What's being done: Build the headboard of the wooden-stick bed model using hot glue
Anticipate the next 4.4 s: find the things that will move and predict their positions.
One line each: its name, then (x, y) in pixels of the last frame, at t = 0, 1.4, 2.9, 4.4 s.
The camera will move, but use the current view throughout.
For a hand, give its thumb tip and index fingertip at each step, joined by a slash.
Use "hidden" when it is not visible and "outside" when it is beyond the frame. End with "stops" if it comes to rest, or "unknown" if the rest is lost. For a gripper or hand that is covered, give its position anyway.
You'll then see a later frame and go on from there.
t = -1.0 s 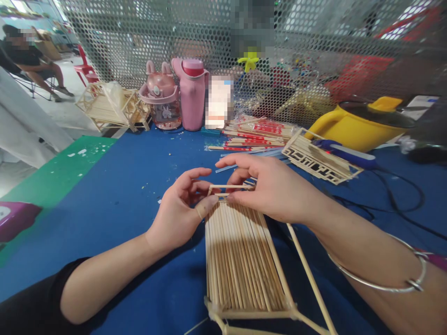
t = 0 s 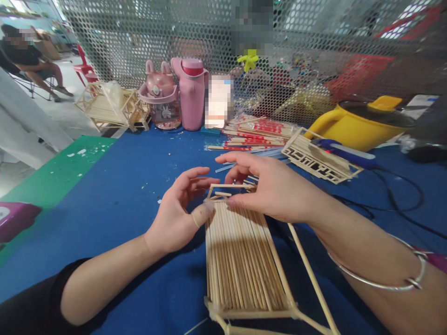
wooden-stick bed model: (248, 261) (245, 245) (236, 242) (199, 205)
left hand: (217, 201)/(210, 172) (227, 196)/(206, 154) (171, 159)/(154, 140) (180, 199)/(186, 192)
right hand: (229, 198)/(213, 164) (303, 209)/(294, 186) (299, 211)/(266, 189) (264, 225)/(266, 226)

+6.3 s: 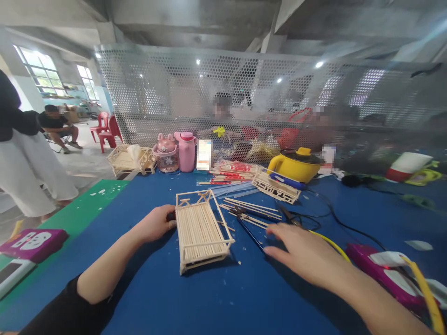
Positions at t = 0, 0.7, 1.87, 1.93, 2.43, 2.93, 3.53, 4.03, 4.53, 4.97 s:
blue-handled cutting pliers: (247, 221) (247, 218) (279, 197) (281, 197) (277, 189) (297, 187) (328, 184) (309, 191) (307, 192) (292, 192)
left hand: (177, 222)/(185, 217) (177, 217)/(184, 214) (293, 292)/(286, 272) (282, 260)/(273, 249) (280, 227)/(284, 233) (251, 252)/(251, 241) (264, 270)/(268, 272) (252, 254)/(252, 262) (239, 314)/(229, 321) (178, 259)/(170, 246)
right hand: (267, 245)/(266, 237) (249, 233)/(252, 221) (284, 198)/(273, 209) (285, 198)/(275, 212) (289, 199)/(285, 213) unknown

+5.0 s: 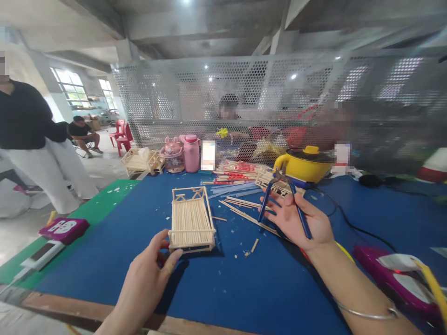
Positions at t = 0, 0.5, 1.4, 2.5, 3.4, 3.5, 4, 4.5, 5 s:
wooden-stick bed model: (191, 221) (196, 214) (191, 212) (203, 215) (208, 223) stops
blue-handled cutting pliers: (282, 188) (280, 188) (280, 187) (264, 212) (233, 268) (234, 270) (236, 271) (236, 271) (242, 265)
short wooden stick: (220, 219) (219, 218) (216, 217) (209, 263) (204, 253) (206, 253) (212, 258) (215, 258) (218, 257)
left hand: (177, 247)/(171, 236) (188, 241)/(183, 247) (238, 228)/(237, 222) (208, 266)/(213, 274) (210, 258)/(212, 256) (212, 260)/(214, 259) (217, 264)/(216, 272) (221, 264)/(218, 277) (222, 271)/(228, 268)
right hand: (295, 191)/(291, 205) (294, 192)/(290, 204) (298, 190)/(293, 202) (277, 219)/(269, 239) (242, 308)/(240, 314) (243, 310)/(242, 314) (252, 296)/(240, 272) (264, 299)/(234, 257) (261, 290)/(233, 264)

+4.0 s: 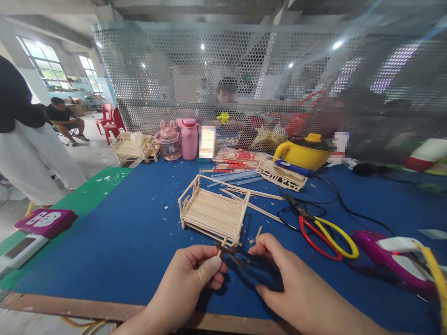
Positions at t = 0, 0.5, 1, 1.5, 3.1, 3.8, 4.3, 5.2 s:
blue-handled cutting pliers: (244, 260) (244, 260) (251, 255) (243, 258) (246, 262) (228, 295) (279, 273) (259, 243)
short wooden stick: (221, 248) (224, 248) (227, 247) (220, 243) (223, 247) (217, 247) (213, 247) (240, 234)
left hand: (228, 255)/(225, 263) (232, 255)/(228, 267) (233, 262)/(237, 257) (223, 246)/(225, 272) (218, 252)/(223, 268) unknown
right hand: (263, 285)/(250, 261) (275, 287)/(241, 246) (273, 278)/(241, 253) (261, 276)/(236, 249) (268, 287)/(237, 250) (245, 316)/(224, 303) (323, 305)/(283, 260) (289, 268)/(259, 223)

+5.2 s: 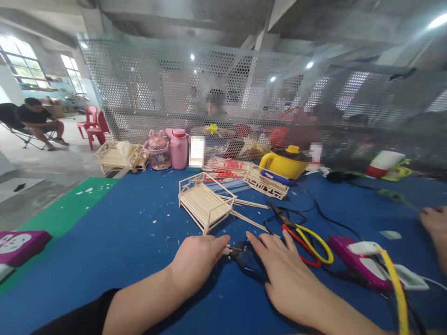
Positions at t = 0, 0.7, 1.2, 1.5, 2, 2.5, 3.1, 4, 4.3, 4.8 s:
blue-handled cutting pliers: (246, 255) (243, 245) stops
red and yellow scissors: (299, 234) (288, 225) (349, 266) (301, 275) (249, 289) (244, 287) (250, 261) (251, 281) (253, 282) (286, 254)
short wooden stick: (228, 248) (215, 234) (208, 231) (213, 230) (212, 245) (216, 252) (221, 266) (216, 255) (218, 260) (200, 245)
left hand: (224, 248)/(228, 245) (212, 237)/(209, 251) (211, 234)/(207, 249) (217, 234)/(216, 254) (213, 244)/(201, 269) (215, 250)/(204, 276) (224, 270)/(223, 275) (218, 255)/(219, 282) (220, 259)/(220, 285) (192, 245)/(191, 249)
right hand: (273, 277)/(246, 234) (283, 231)/(280, 222) (340, 256)/(328, 252) (298, 284)/(278, 263) (241, 310)/(225, 273) (236, 299)/(225, 289) (224, 258)/(230, 241) (234, 307)/(232, 272) (239, 310)/(235, 280) (268, 252)/(270, 240)

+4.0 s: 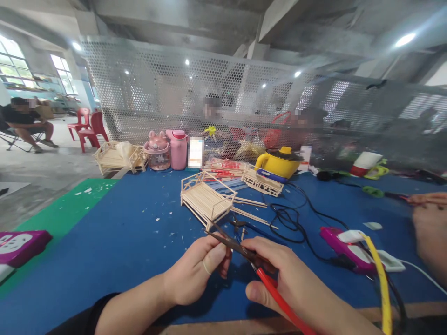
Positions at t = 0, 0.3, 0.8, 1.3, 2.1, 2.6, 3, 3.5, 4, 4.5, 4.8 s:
red and yellow scissors: (257, 265) (260, 265) (287, 241) (278, 254) (255, 255) (242, 271) (242, 274) (245, 275) (245, 277) (258, 262) (252, 264)
short wooden stick: (225, 244) (226, 249) (204, 240) (211, 245) (219, 225) (221, 231) (224, 236) (225, 238) (222, 238) (219, 229) (222, 242)
left hand: (227, 243)/(228, 268) (229, 246)/(229, 271) (197, 240)/(195, 244) (209, 240)/(211, 245) (219, 224)/(216, 224) (215, 238)/(221, 231) (215, 239)/(224, 237) (215, 242)/(226, 240) (215, 238)/(221, 236) (225, 233)/(221, 231) (229, 243)/(230, 245)
right hand: (242, 290)/(239, 260) (247, 293)/(242, 266) (270, 241)/(271, 231) (260, 254)/(260, 243) (239, 260)/(237, 251) (249, 275)/(217, 269) (246, 280)/(216, 274) (255, 277)/(223, 275) (246, 270)/(225, 285) (240, 270)/(239, 250) (235, 285)/(235, 256)

